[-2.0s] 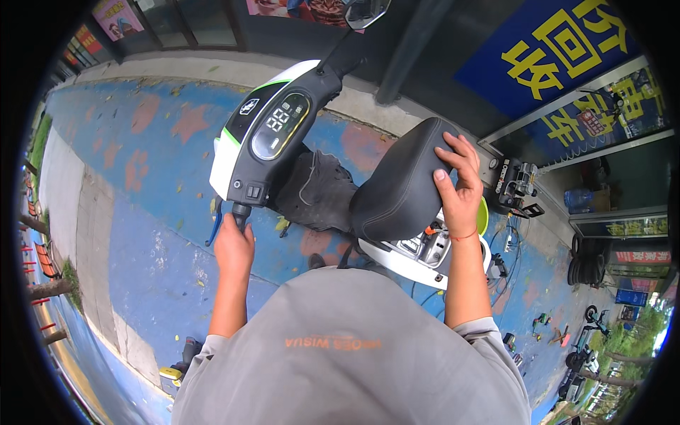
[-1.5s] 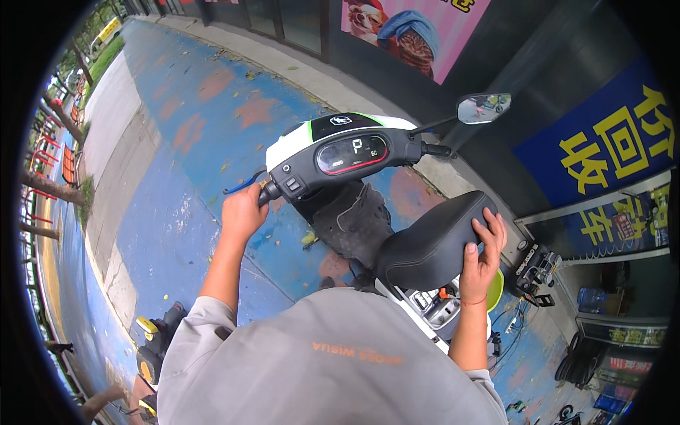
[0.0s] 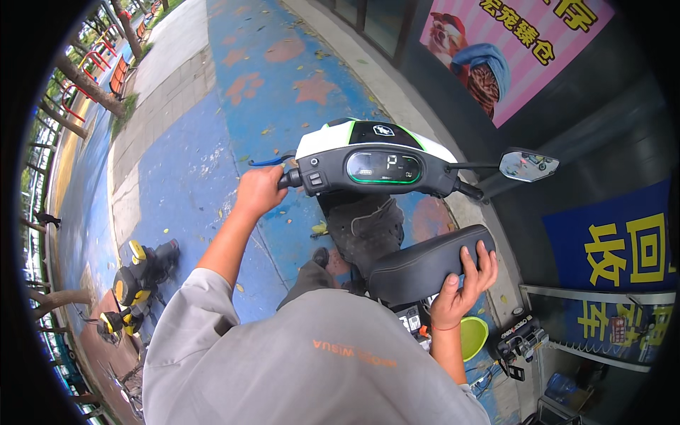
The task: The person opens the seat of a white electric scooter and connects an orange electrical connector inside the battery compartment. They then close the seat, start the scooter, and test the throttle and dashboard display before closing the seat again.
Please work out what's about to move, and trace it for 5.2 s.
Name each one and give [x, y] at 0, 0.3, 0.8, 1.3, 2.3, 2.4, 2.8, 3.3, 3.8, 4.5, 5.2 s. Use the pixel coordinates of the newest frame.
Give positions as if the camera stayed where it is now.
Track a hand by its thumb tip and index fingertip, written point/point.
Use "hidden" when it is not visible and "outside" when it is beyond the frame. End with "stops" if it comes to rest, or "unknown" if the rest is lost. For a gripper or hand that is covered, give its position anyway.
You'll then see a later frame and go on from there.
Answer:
black scooter seat: [427, 268] [427, 265] [420, 263] [425, 256] [427, 257] [426, 257] [427, 258] [423, 251] [444, 293] [443, 316] [440, 308]
left hand: [283, 189]/[277, 179] [283, 189]/[277, 180] [293, 189]/[290, 172] [309, 198]/[297, 165] [320, 194]/[296, 166] [320, 188]/[295, 168] [319, 187]/[296, 168] [395, 299]/[396, 235] [392, 337]/[427, 287] [392, 331]/[424, 318] [292, 197]/[287, 151]
right hand: [451, 274]/[463, 250] [449, 271]/[460, 246] [453, 265]/[468, 239] [453, 258]/[463, 234] [450, 263]/[461, 236] [448, 263]/[459, 236] [446, 263]/[458, 238] [477, 259]/[475, 238] [451, 212]/[460, 181] [427, 205]/[450, 172] [437, 206]/[454, 174]

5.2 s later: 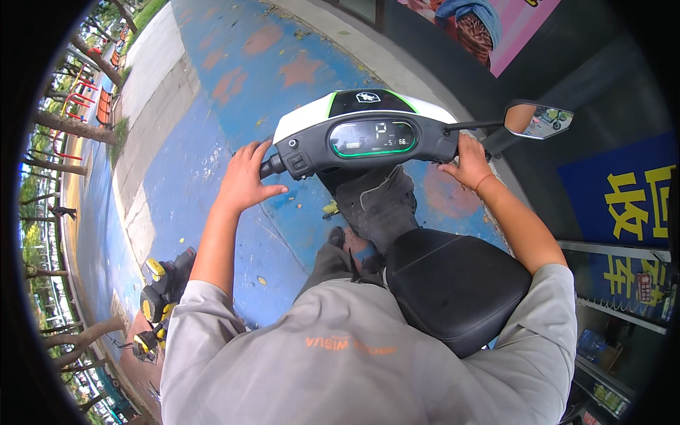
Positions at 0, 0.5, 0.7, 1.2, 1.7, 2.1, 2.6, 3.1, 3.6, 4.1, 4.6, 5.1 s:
left hand: [282, 188]/[267, 141] [282, 190]/[264, 156] [286, 186]/[266, 153] [293, 186]/[269, 156] stops

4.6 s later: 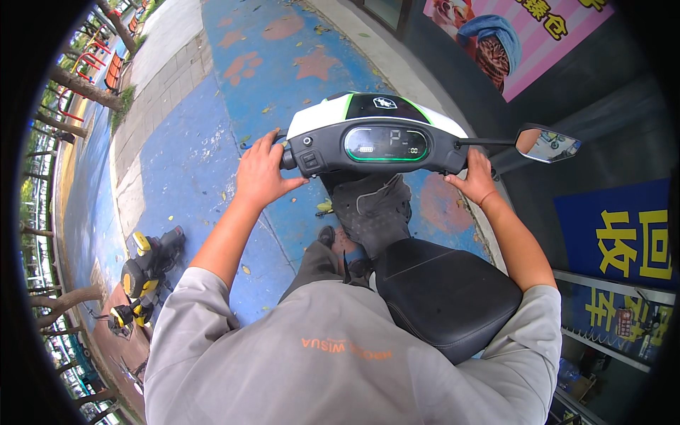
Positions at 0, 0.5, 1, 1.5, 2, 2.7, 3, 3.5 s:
white electric scooter: [376, 184] [377, 184] [377, 184] [377, 184] [376, 170] [382, 173] [387, 182] [390, 179]
left hand: [300, 181]/[280, 150] [301, 181]/[280, 150] [300, 181]/[279, 150] [300, 182]/[279, 151] [311, 212]/[284, 184] [305, 100]/[310, 108] [318, 103]/[323, 114] [323, 96]/[332, 107]
right hand: [446, 179]/[465, 149] [443, 180]/[464, 148] [446, 178]/[464, 148] [444, 180]/[464, 149] [451, 174]/[466, 135] [472, 198]/[498, 156] [476, 207]/[499, 167] [470, 205]/[502, 166]

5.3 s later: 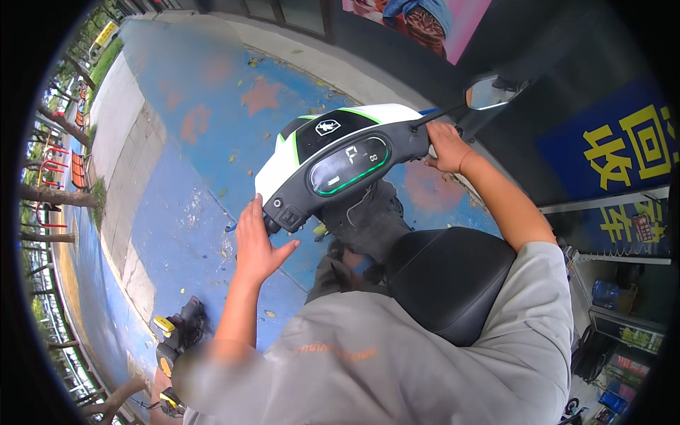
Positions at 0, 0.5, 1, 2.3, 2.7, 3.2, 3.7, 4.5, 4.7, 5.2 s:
white electric scooter: [359, 202] [358, 201] [355, 199] [352, 203] [353, 203] [353, 203] [352, 203] [352, 204] [351, 203] [345, 198]
left hand: [287, 234]/[256, 194] [283, 232]/[245, 195] [277, 232]/[244, 195] [293, 233]/[250, 195] [291, 231]/[248, 195] [295, 228]/[248, 197] [299, 221]/[250, 198] [303, 224]/[251, 200] [296, 234]/[254, 198] [269, 238]/[245, 206]
right hand: [427, 163]/[423, 122] [421, 151]/[410, 119] [417, 145]/[411, 120] [425, 151]/[416, 113] [425, 152]/[416, 115] [425, 152]/[415, 114] [426, 155]/[418, 115] [426, 155]/[419, 116] [430, 147]/[421, 117] [434, 135]/[431, 126]

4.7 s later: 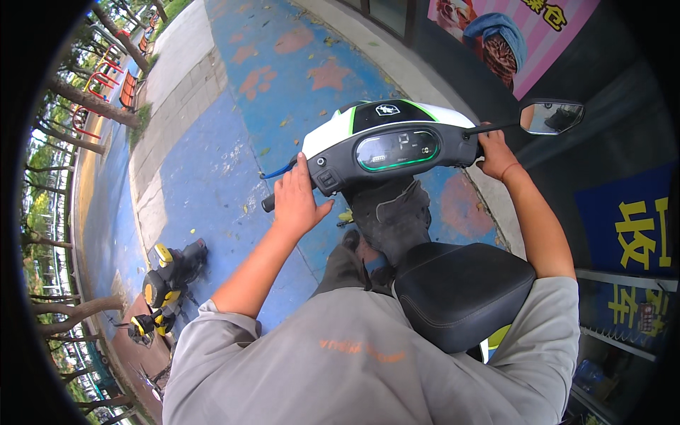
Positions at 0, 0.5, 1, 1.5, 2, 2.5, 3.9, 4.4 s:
black scooter seat: [463, 294] [463, 294] [463, 294] [463, 294] [463, 294] [463, 294] [463, 294] [436, 189]
white electric scooter: [388, 191] [384, 185] [387, 180] [387, 182] [387, 181] [387, 182] [385, 183] [400, 173]
left hand: [326, 202]/[299, 153] [299, 198]/[287, 160] [301, 200]/[286, 168] [298, 200]/[285, 162] [299, 200]/[287, 165] [301, 201]/[287, 166] [301, 199]/[288, 162] [410, 224]/[406, 163]
right hand: [477, 166]/[476, 135] [484, 156]/[483, 147] [483, 167]/[477, 139] [486, 155]/[481, 135] [488, 151]/[486, 139] stops

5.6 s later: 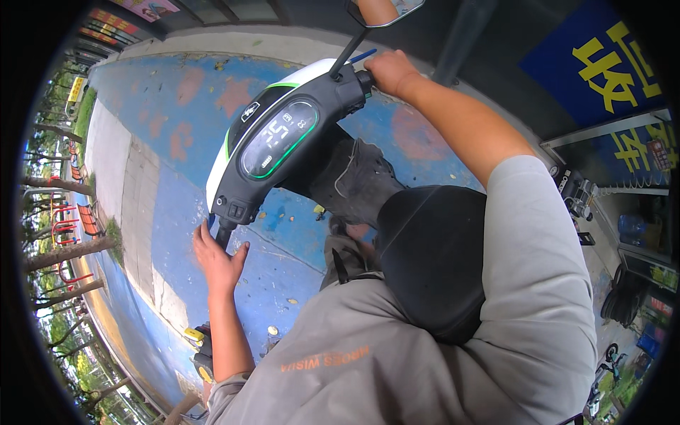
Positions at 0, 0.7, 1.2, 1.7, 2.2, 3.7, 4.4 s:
left hand: [237, 241]/[208, 224] [239, 236]/[228, 232] stops
right hand: [375, 79]/[368, 75] [370, 107]/[357, 68] [371, 106]/[359, 65] [371, 106]/[359, 65] [382, 82]/[370, 73] [377, 73]/[369, 70] [377, 97]/[361, 67]

